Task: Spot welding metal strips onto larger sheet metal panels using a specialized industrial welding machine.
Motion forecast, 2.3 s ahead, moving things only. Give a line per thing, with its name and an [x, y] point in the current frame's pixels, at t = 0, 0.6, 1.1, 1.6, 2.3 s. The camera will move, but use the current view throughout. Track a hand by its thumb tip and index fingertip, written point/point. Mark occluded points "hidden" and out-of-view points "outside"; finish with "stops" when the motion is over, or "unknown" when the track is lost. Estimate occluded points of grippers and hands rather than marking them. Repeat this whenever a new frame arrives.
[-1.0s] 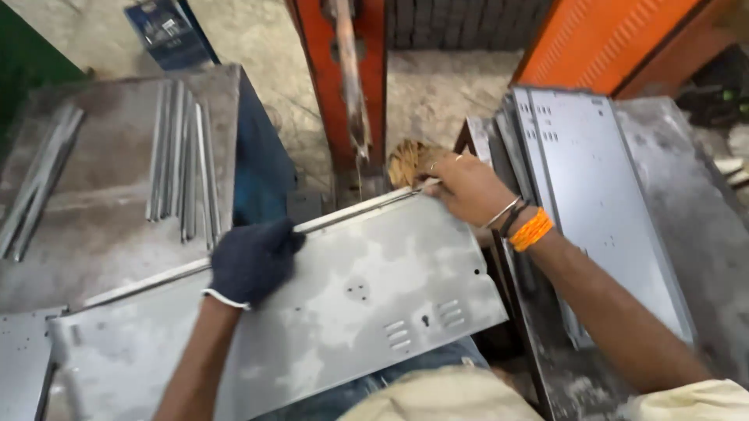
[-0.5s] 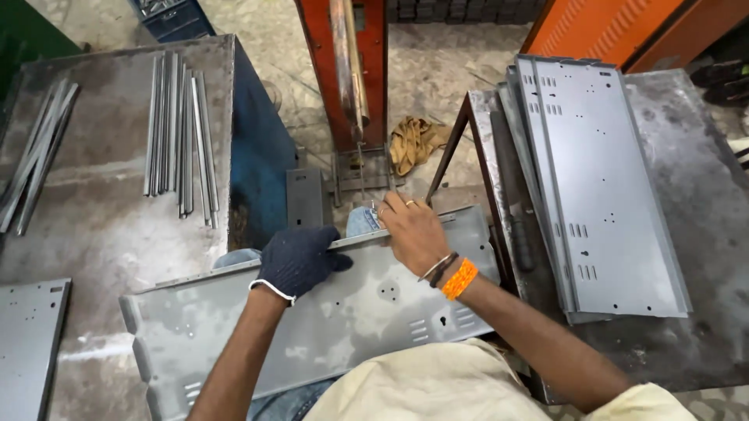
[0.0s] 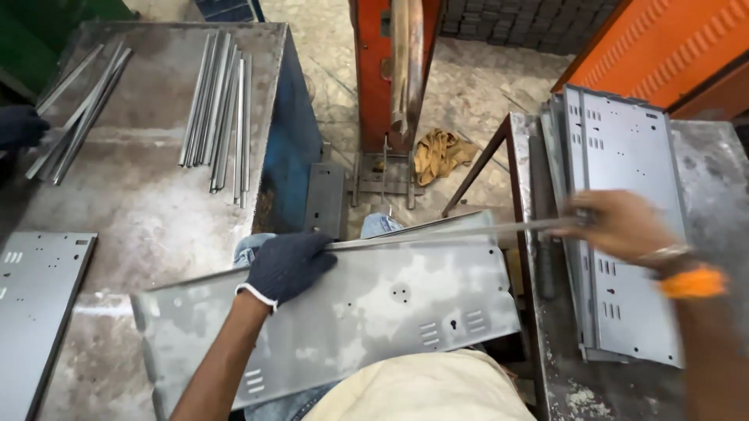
mottled gray sheet metal panel: [334, 316] [169, 345] [125, 332] [212, 212] hidden
long thin metal strip: [468, 232] [384, 233] [347, 241] [578, 220] [610, 195]
left hand: [333, 261]/[326, 246] [127, 314]/[112, 334] [202, 257]/[209, 247] [498, 232]/[505, 227] [589, 259]/[589, 240]
right hand: [557, 232]/[566, 223] [453, 285]/[457, 285] [413, 280]/[421, 277] [567, 246]/[579, 250] [592, 238]/[598, 242]

